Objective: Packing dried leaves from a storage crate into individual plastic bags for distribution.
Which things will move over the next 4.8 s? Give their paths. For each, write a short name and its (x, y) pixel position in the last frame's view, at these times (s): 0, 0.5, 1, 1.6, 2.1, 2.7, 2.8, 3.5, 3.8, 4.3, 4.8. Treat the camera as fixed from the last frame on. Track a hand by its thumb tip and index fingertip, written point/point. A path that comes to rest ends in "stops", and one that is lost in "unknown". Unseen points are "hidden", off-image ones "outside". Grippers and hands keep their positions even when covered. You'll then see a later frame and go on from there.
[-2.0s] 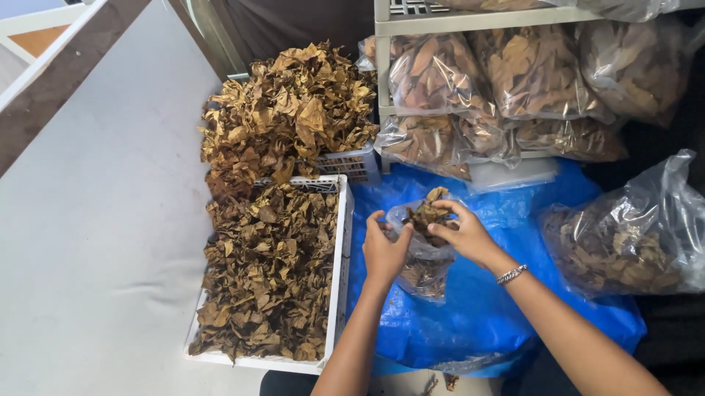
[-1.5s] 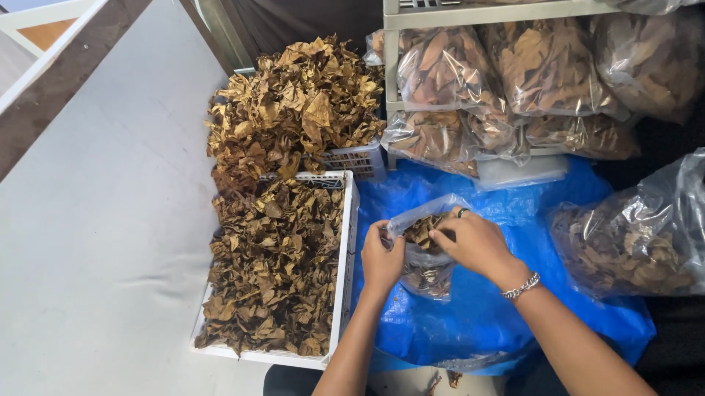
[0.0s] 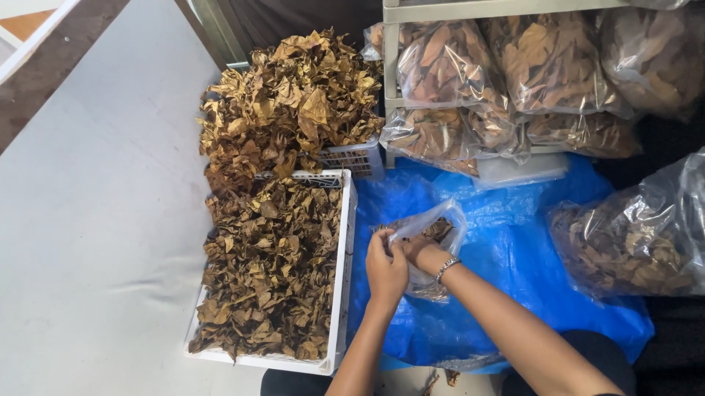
clear plastic bag of dried leaves: (427, 251) (430, 260) (432, 259) (440, 249) (460, 266) (450, 266) (450, 264) (443, 250) (443, 247) (451, 250) (437, 242)
left hand: (394, 244)/(395, 234) (397, 244)/(398, 235) (396, 243)/(396, 238) (380, 225)/(381, 226) (456, 256)/(424, 217) (411, 242)/(413, 227) (401, 237)/(409, 235) (402, 240)/(424, 210) (400, 240)/(412, 202) (400, 222)/(416, 200) (398, 226)/(401, 211)
right hand: (411, 254)/(406, 253) (444, 240)/(435, 233) (471, 236)/(473, 228) (498, 207)/(499, 200) (455, 223)/(452, 215) (473, 250)/(475, 222) (491, 250)/(484, 225) (477, 250)/(475, 208) (494, 238)/(480, 220) (514, 220)/(516, 193) (493, 225)/(485, 217)

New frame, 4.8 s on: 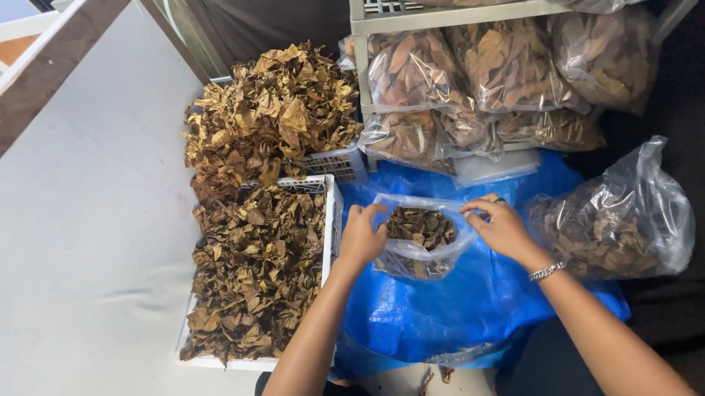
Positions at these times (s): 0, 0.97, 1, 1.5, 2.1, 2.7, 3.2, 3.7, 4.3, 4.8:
handful of dried leaves: hidden hidden hidden hidden hidden (264, 286) (257, 263) (261, 224) (418, 175) (416, 210)
left hand: (380, 226)/(383, 211) (281, 317)/(274, 311) (279, 317)/(272, 312) (269, 316)/(259, 311) (265, 316)/(253, 311) (261, 318)/(248, 314) (261, 318)/(247, 315) (263, 316)/(247, 313) (262, 322)/(247, 317) (349, 285)/(339, 270)
right hand: (470, 219)/(462, 212) (418, 357)/(418, 343) (410, 357)/(410, 343) (298, 319)/(295, 300) (281, 303)/(258, 264) (287, 289)/(267, 269) (251, 275)/(254, 246) (251, 238)/(260, 205) (421, 179)/(423, 167) (415, 219)/(423, 193)

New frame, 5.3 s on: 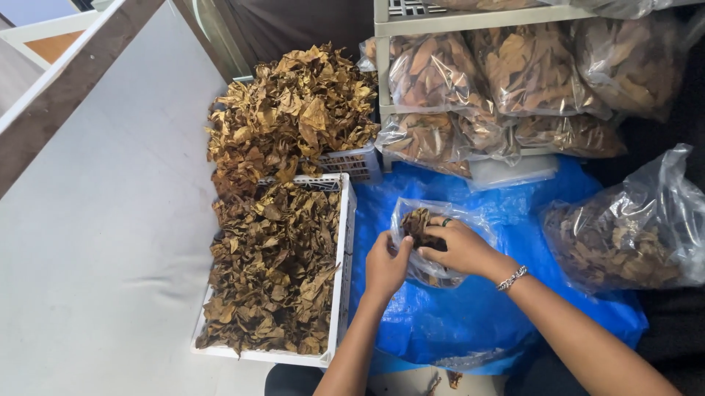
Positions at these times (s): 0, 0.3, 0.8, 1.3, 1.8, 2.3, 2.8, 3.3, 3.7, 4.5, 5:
left hand: (408, 236)/(401, 236) (405, 242)/(403, 242) (398, 242)/(403, 241) (398, 241)/(399, 242) (397, 237)/(399, 240) (380, 231)/(382, 231) (370, 224)/(371, 222) (387, 215)/(387, 217) (370, 217)/(369, 217) (362, 213)/(363, 215) (361, 210)/(358, 215)
right hand: (416, 249)/(424, 232) (438, 234)/(442, 227) (424, 252)/(422, 249) (480, 231)/(489, 227) (501, 227)/(501, 227) (515, 217)/(510, 214) (515, 217)/(517, 198) (519, 206)/(521, 197) (530, 211)/(527, 204) (522, 212)/(527, 206) (511, 206)/(518, 202)

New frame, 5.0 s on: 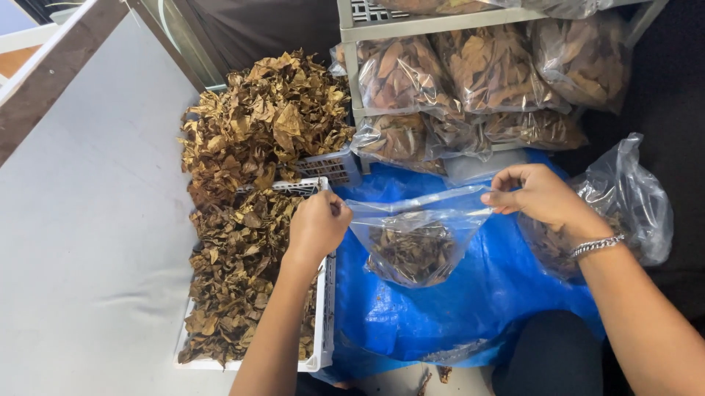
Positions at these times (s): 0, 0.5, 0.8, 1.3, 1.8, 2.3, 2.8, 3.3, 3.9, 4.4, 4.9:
clear plastic bag of dried leaves: (415, 242) (418, 257) (422, 254) (427, 257) (424, 258) (422, 257) (420, 249) (420, 247) (422, 250) stops
left hand: (342, 212)/(339, 216) (346, 222)/(351, 220) (385, 236)/(369, 199) (381, 232)/(388, 221) (375, 240)/(372, 233) (366, 229)/(363, 227) (351, 212)/(350, 210) (350, 220)/(349, 220) (363, 242)/(362, 218) (356, 225)/(359, 224) (368, 241)/(364, 218)
right hand: (486, 200)/(492, 196) (502, 196)/(499, 185) (516, 197)/(505, 193) (515, 210)/(506, 193) (508, 214)/(506, 208) (522, 206)/(505, 203) (511, 203)/(507, 193) (508, 206)/(502, 199) (495, 232)/(495, 205) (500, 220)/(496, 215) (491, 239)/(488, 216)

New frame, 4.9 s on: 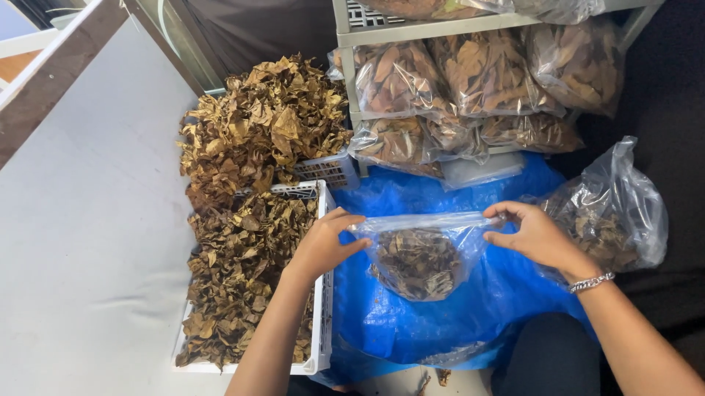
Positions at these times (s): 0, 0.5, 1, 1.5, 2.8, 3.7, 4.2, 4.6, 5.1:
clear plastic bag of dried leaves: (420, 256) (420, 258) (423, 259) (425, 258) (428, 261) (432, 261) (433, 276) stops
left hand: (365, 243)/(362, 220) (360, 230)/(365, 229) (355, 231)/(372, 233) (369, 235)/(374, 223) (396, 253)/(384, 232) (389, 232)/(389, 230) (421, 260)/(391, 238) (416, 261)/(397, 245) (404, 256)/(402, 248)
right hand: (488, 240)/(485, 218) (489, 227)/(484, 225) (488, 232)/(481, 231) (481, 238)/(473, 222) (467, 250)/(473, 228) (469, 232)/(457, 225) (441, 264)/(458, 232) (442, 263)/(452, 245) (446, 257)/(450, 252)

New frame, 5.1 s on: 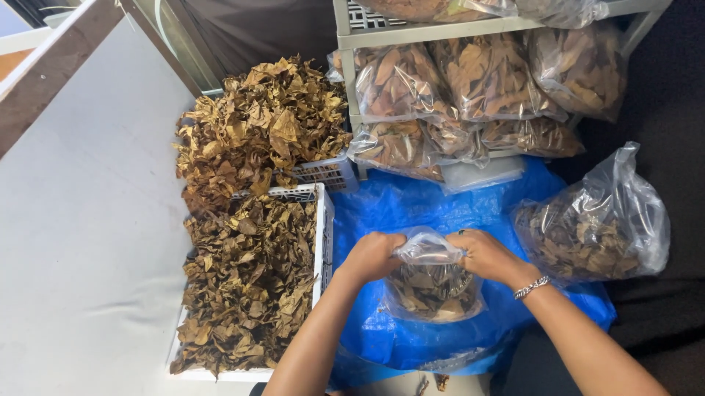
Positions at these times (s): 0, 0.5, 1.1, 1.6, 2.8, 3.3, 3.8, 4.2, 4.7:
clear plastic bag of dried leaves: (432, 277) (435, 279) (440, 273) (443, 267) (438, 275) (483, 245) (524, 215) (519, 212) (528, 201)
left hand: (403, 259)/(400, 251) (401, 257)/(409, 247) (424, 255)/(426, 248) (421, 246)/(419, 218) (432, 250)/(418, 232) (451, 227)/(438, 191) (527, 242)/(506, 208) (507, 235)/(494, 209) (467, 239)/(448, 224)
right hand: (445, 260)/(449, 254) (463, 259)/(440, 244) (451, 249)/(469, 259) (473, 247)/(469, 239) (459, 261)/(456, 255) (507, 223)/(508, 217) (564, 205)/(567, 207) (557, 213)/(563, 213) (485, 232)/(479, 206)

